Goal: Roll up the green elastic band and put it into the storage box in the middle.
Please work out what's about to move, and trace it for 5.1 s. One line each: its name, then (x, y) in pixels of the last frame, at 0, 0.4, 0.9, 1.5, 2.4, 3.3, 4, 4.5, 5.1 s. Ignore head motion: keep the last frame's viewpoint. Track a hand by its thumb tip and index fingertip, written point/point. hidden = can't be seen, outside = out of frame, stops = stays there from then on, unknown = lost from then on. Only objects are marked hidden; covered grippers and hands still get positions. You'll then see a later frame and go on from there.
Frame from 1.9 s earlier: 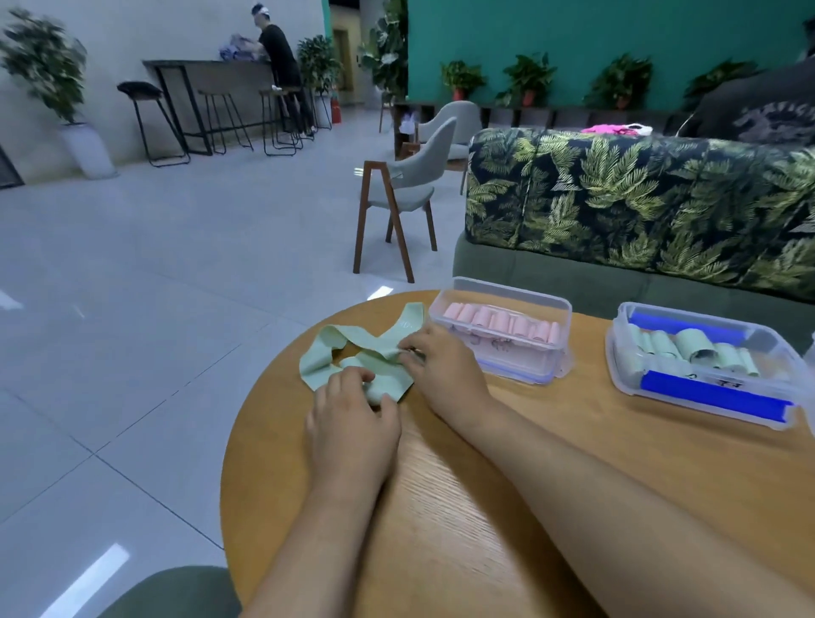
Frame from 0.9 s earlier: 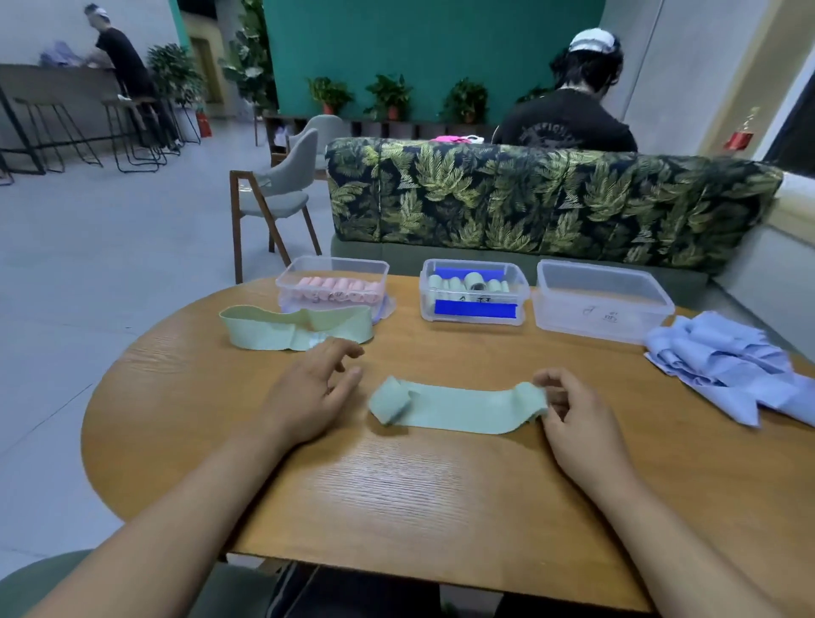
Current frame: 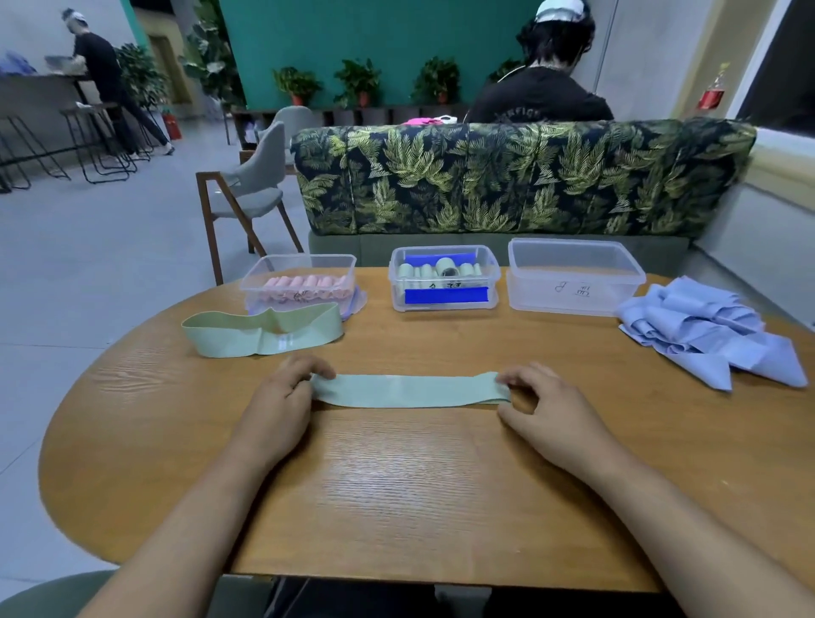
green elastic band: (410, 391) (422, 377) (436, 388) (458, 418) (458, 416) (458, 414) (458, 413) (458, 411) (458, 405)
left hand: (306, 388)/(334, 378) (326, 371)/(314, 395) (332, 368)/(327, 381) (403, 374)/(413, 352) (422, 439)/(433, 427) (448, 488)/(456, 492) (453, 499)/(460, 487) (455, 495)/(460, 482) (448, 485)/(451, 444)
right hand: (502, 411)/(495, 386) (529, 363)/(517, 367) (539, 362)/(522, 357) (508, 405)/(510, 444) (499, 467)/(489, 468) (498, 488)/(484, 493) (489, 501)/(482, 497) (490, 495)/(480, 489) (493, 489)/(470, 475)

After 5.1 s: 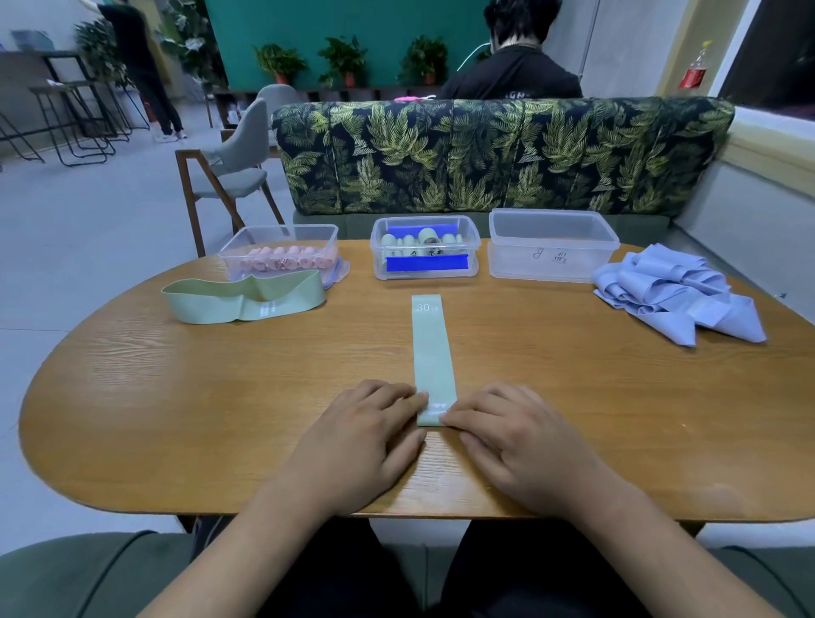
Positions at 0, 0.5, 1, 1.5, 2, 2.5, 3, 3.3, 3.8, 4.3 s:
green elastic band: (433, 359) (432, 354) (433, 350) (432, 344) stops
left hand: (422, 431)/(426, 396) (417, 425)/(429, 400) (419, 424)/(422, 368) (418, 415)/(433, 380) (397, 345)/(406, 348) (424, 349)/(404, 361) (425, 346)/(417, 347) (423, 346)/(422, 347) (429, 341)/(420, 339) (423, 332)/(416, 334)
right hand: (465, 433)/(444, 423) (461, 425)/(442, 397) (467, 426)/(443, 397) (466, 395)/(445, 374) (449, 377)/(449, 369) stops

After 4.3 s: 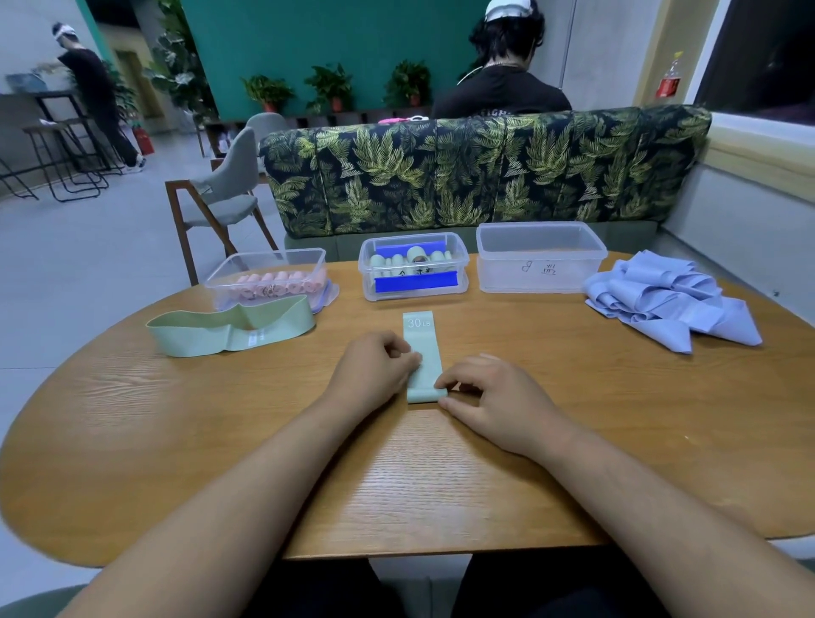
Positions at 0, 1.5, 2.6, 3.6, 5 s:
green elastic band: (424, 359) (425, 357) (420, 342) (420, 336) (420, 324)
left hand: (414, 354)/(407, 355) (415, 362)/(420, 362) (420, 370)/(411, 362) (408, 367)/(413, 347) (407, 341)/(414, 333)
right hand: (441, 399)/(437, 388) (443, 381)/(432, 377) (444, 378)/(444, 361) (439, 353)/(440, 356) (430, 336)/(430, 329)

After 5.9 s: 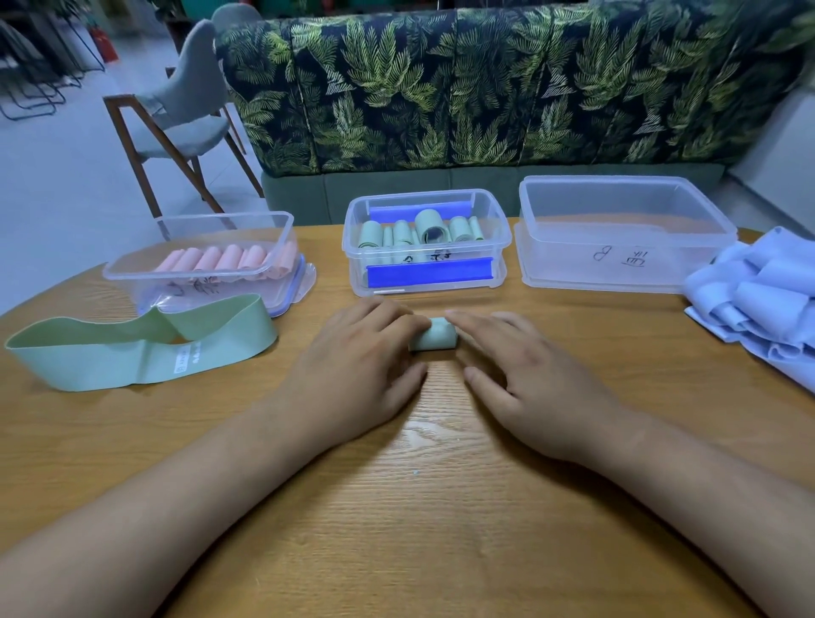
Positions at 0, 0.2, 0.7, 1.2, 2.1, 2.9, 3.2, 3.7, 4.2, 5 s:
green elastic band: (434, 334) (433, 326) (459, 342) (450, 340) (447, 345) (453, 343) (446, 257) hidden hidden hidden
left hand: (421, 365)/(421, 328) (432, 344)/(420, 320) (446, 348)/(447, 319) (451, 335)/(437, 307) (469, 380)/(458, 310) (464, 368)/(458, 309) (425, 317)/(394, 238) (386, 303)/(368, 242) (387, 309)/(367, 244) (334, 321)/(339, 279)
right hand: (469, 369)/(448, 314) (478, 360)/(454, 311) (476, 356)/(471, 330) (471, 362)/(460, 325) (469, 355)/(442, 338) (449, 349)/(451, 328) (440, 262)/(448, 236) (439, 240)/(455, 231) (439, 241)/(458, 236) (368, 261)/(383, 291)

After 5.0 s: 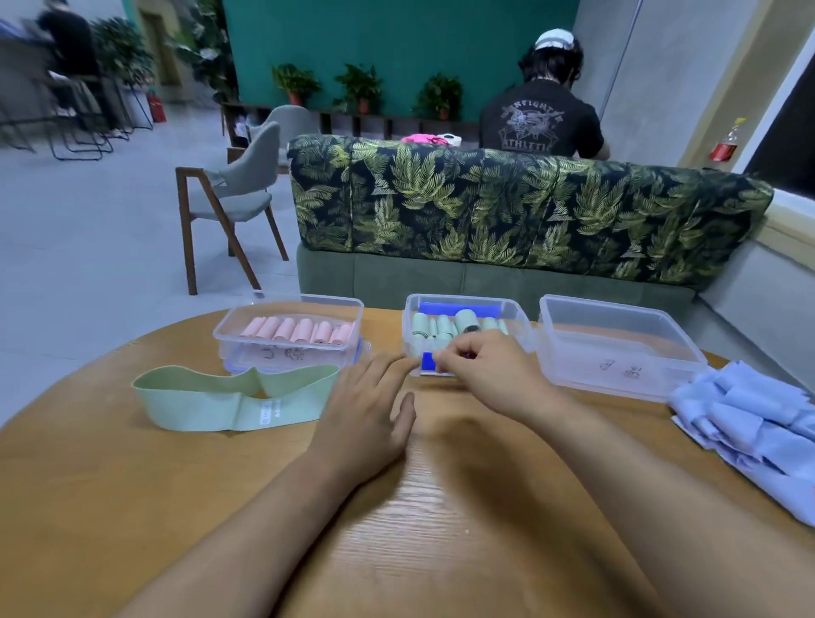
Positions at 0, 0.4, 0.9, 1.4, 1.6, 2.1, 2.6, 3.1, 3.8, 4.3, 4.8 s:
green elastic band: (237, 399) (245, 398) (267, 396) (406, 430) (457, 438) (482, 489) (485, 556) (485, 556) (485, 556) (493, 562) (507, 590)
left hand: (407, 398)/(413, 365) (240, 410)/(219, 399) (258, 411)/(258, 401) (418, 380)/(425, 377) (399, 310)/(411, 312) (369, 431)/(370, 408) (381, 481)/(382, 515) outside outside outside outside
right hand: (439, 354)/(448, 378) (348, 402)/(332, 381) (354, 425)/(340, 398) (394, 481)/(381, 425) (478, 511)/(446, 463) (571, 510)/(559, 485) (577, 502)/(560, 499) (573, 595)/(551, 585) outside outside outside

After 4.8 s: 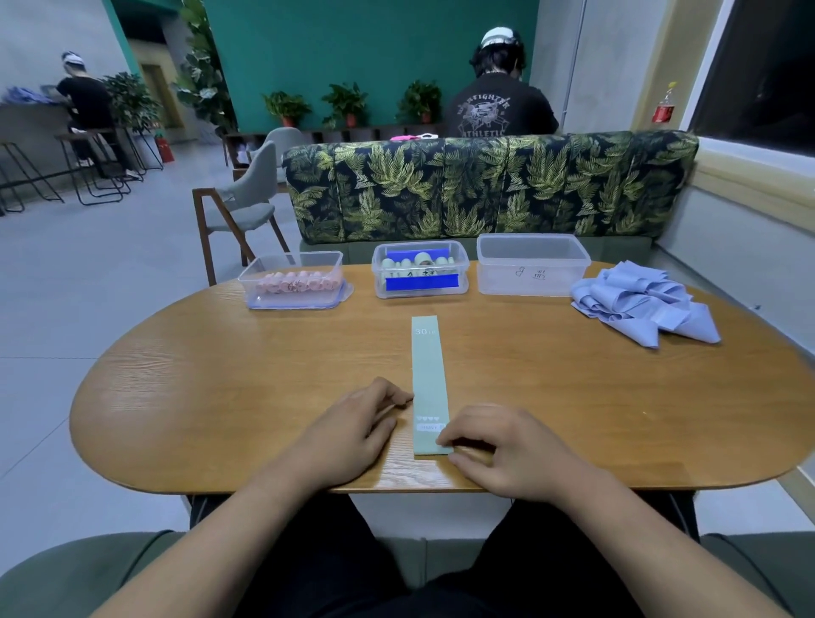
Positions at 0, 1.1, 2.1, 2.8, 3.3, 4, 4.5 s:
left hand: (392, 419)/(401, 406) (416, 438)/(419, 437) (420, 451)/(422, 446) (416, 444)/(421, 439) (415, 445)/(428, 418) (404, 396)/(412, 392) (423, 367)/(412, 370)
right hand: (454, 453)/(444, 444) (451, 437)/(444, 439) (447, 443)/(440, 445) (455, 438)/(438, 437) (453, 432)/(434, 421) (462, 428)/(444, 418) (464, 427)/(443, 418)

